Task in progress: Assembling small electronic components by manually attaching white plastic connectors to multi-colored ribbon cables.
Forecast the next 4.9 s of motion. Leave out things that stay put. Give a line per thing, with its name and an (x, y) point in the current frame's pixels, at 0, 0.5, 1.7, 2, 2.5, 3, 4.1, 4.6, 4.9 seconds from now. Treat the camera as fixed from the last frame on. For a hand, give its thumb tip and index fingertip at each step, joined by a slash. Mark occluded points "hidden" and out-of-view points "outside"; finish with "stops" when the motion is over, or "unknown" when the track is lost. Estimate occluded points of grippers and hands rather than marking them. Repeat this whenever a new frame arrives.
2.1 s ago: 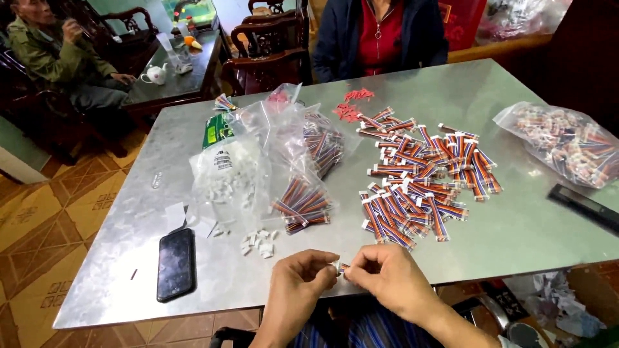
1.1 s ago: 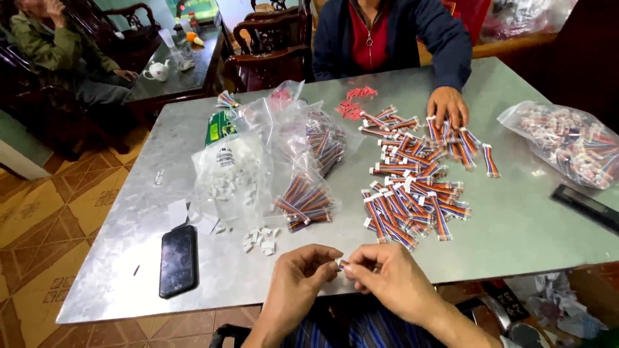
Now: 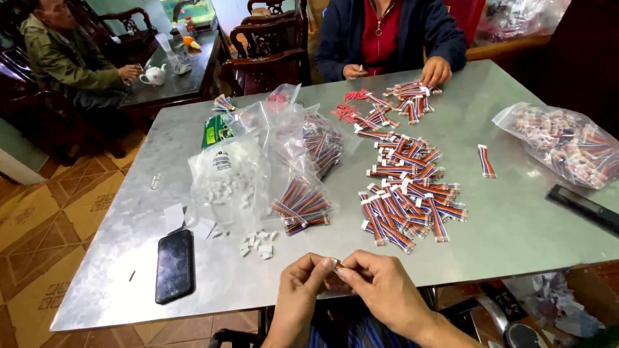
multi-colored ribbon cable: (339, 268) (335, 261) (342, 259) (378, 239) (426, 196) (424, 199) (431, 213) stops
white plastic connector: (335, 262) (336, 260) (354, 237) (357, 233) (397, 193) stops
clear plastic bag: (295, 184) (295, 184) (295, 184) (295, 184) (308, 130) (303, 131) (306, 147) stops
bunch of ribbon cables: (302, 207) (302, 207) (302, 207) (302, 207) (316, 191) (321, 210) (323, 212) (328, 212) (328, 210)
left hand: (332, 260)/(336, 273) (335, 260)/(338, 272) (333, 250)/(332, 266) (288, 170)/(241, 137) (289, 143)/(292, 146) (293, 144)/(267, 111) (334, 242)/(325, 210) (330, 230)/(308, 205) (328, 229)/(309, 202)
right hand: (337, 273)/(340, 283) (338, 270)/(339, 281) (338, 260)/(342, 272) (361, 238)/(366, 245) (398, 198)/(406, 205) (395, 198)/(407, 200) (346, 218)/(346, 206) (352, 201)/(352, 203) (361, 179)/(352, 175)

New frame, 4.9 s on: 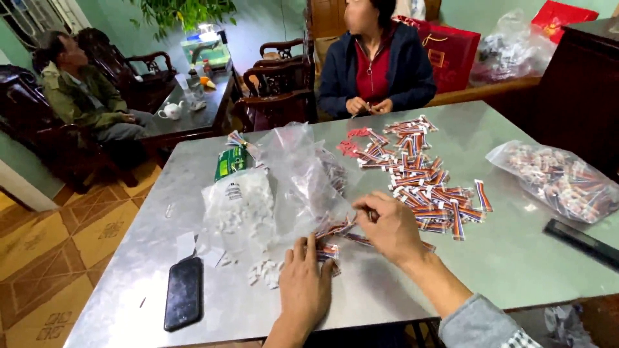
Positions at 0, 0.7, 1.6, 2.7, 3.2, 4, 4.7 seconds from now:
multi-colored ribbon cable: (346, 223) (366, 228) (350, 286) (354, 335) (363, 337) (360, 290) (351, 291)
left hand: (330, 261)/(312, 234) (349, 272)/(348, 257) (351, 306)/(348, 316) (348, 305)/(345, 310) (352, 304)/(347, 311) (280, 264)/(279, 264) (332, 283)/(338, 276)
right hand: (361, 212)/(353, 209) (366, 246)/(368, 230) (342, 295)/(346, 304) (338, 316)/(346, 326) (346, 316)/(364, 324) (348, 290)/(352, 302) (348, 291)/(346, 300)

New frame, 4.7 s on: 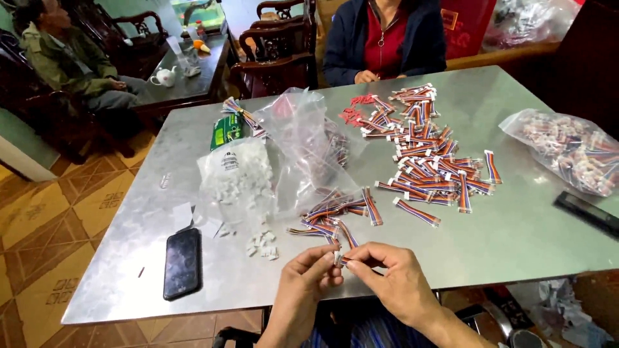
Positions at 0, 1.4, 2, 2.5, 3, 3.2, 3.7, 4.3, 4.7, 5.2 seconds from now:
multi-colored ribbon cable: (352, 263) (355, 274) (355, 273) (353, 271) (348, 271) (349, 271) (348, 272) (367, 254) (410, 226) (430, 218)
white plastic connector: (338, 258) (341, 272) (342, 272) (340, 269) (339, 268) (343, 267) (341, 269) (359, 250) (380, 233) (406, 214)
left hand: (333, 255)/(339, 248) (342, 272)/(345, 271) (342, 270)/(345, 271) (340, 268)/(344, 267) (339, 267)/(341, 268) (339, 264)/(344, 274) (337, 262)/(337, 278) (352, 263)/(356, 249) (344, 272)/(349, 263) (343, 254)/(323, 250)
right hand: (350, 263)/(347, 272) (351, 270)/(352, 282) (348, 270)/(349, 279) (348, 271)/(350, 281) (347, 272)/(347, 271) (343, 272)/(346, 286) (344, 274)/(348, 285) (367, 253)/(366, 261) (391, 229)/(393, 220) (338, 254)/(340, 259)

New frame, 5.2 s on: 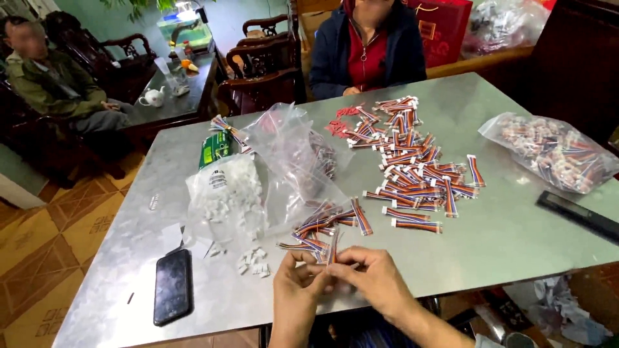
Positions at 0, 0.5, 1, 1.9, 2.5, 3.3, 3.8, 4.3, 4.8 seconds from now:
multi-colored ribbon cable: (332, 251) (339, 274) (337, 312) (341, 269) (344, 268) (340, 269) (339, 274) stops
left hand: (333, 267)/(314, 264) (343, 293)/(320, 281) (331, 283)/(328, 290) (288, 274)/(274, 276) (279, 259)/(274, 261) (328, 270)/(328, 268) (323, 266)/(328, 259) (324, 267)/(329, 262) (325, 277)/(331, 268)
right hand: (328, 267)/(331, 273) (330, 269)/(341, 280) (325, 292)/(339, 305) (340, 270)/(338, 277) (340, 268)/(341, 279) (339, 266)/(338, 277) (338, 272)/(335, 281) (340, 274)/(338, 284) (341, 276)/(345, 290)

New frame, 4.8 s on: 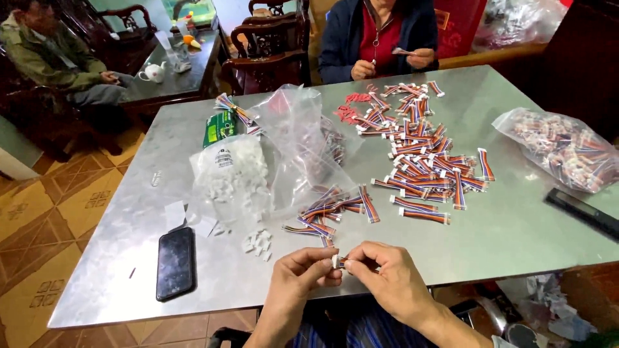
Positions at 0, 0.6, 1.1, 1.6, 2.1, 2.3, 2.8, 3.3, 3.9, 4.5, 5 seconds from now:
multi-colored ribbon cable: (346, 263) (342, 264) (345, 264) (342, 264) (343, 263) (342, 265) (338, 260) (340, 259) (385, 236) (428, 214) (428, 214)
white plastic connector: (336, 261) (331, 262) (335, 262) (333, 262) (333, 261) (334, 263) (332, 255) (334, 257) (371, 231) (405, 207) (405, 207)
multi-colored ribbon cable: (368, 204) (368, 204) (368, 204) (368, 204) (368, 204) (368, 204) (368, 204) (368, 204) (368, 204) (366, 219) (349, 257)
left hand: (332, 261)/(338, 253) (329, 260)/(334, 255) (331, 261)/(337, 255) (330, 260)/(336, 256) (330, 259)/(334, 254) (332, 261)/(337, 258) (329, 253)/(335, 260) (331, 254)/(333, 264) (341, 259)/(342, 252) (345, 261)/(346, 254) (349, 271)/(348, 282)
right hand: (348, 261)/(352, 276) (342, 264)/(345, 275) (345, 265)/(348, 277) (342, 262)/(341, 272) (339, 265)/(342, 275) (339, 266)/(340, 277) (336, 261)/(334, 274) (335, 262)/(338, 271) (370, 206)/(385, 212) (368, 229)/(367, 233) (343, 272)/(344, 274)

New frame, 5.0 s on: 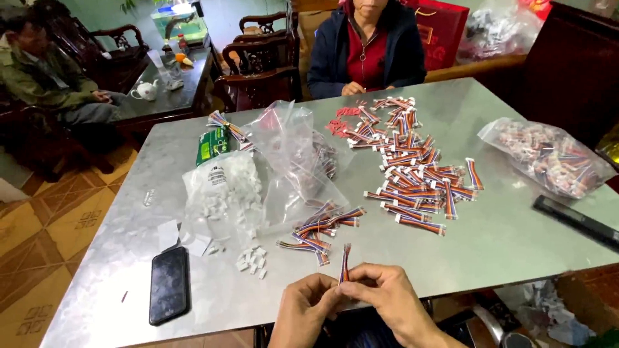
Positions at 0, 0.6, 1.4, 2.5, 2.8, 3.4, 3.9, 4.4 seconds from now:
multi-colored ribbon cable: (344, 271) (346, 294) (359, 312) (338, 283) (340, 280) (340, 281) (348, 286) (347, 286)
left hand: (345, 284)/(344, 296) (333, 290)/(334, 291) (344, 285)/(339, 287) (278, 284)/(262, 276) (268, 274)/(264, 277) (324, 273)/(330, 267) stops
right hand: (339, 286)/(340, 288) (336, 285)/(343, 295) (342, 298)/(349, 306) (336, 284)/(338, 292) stops

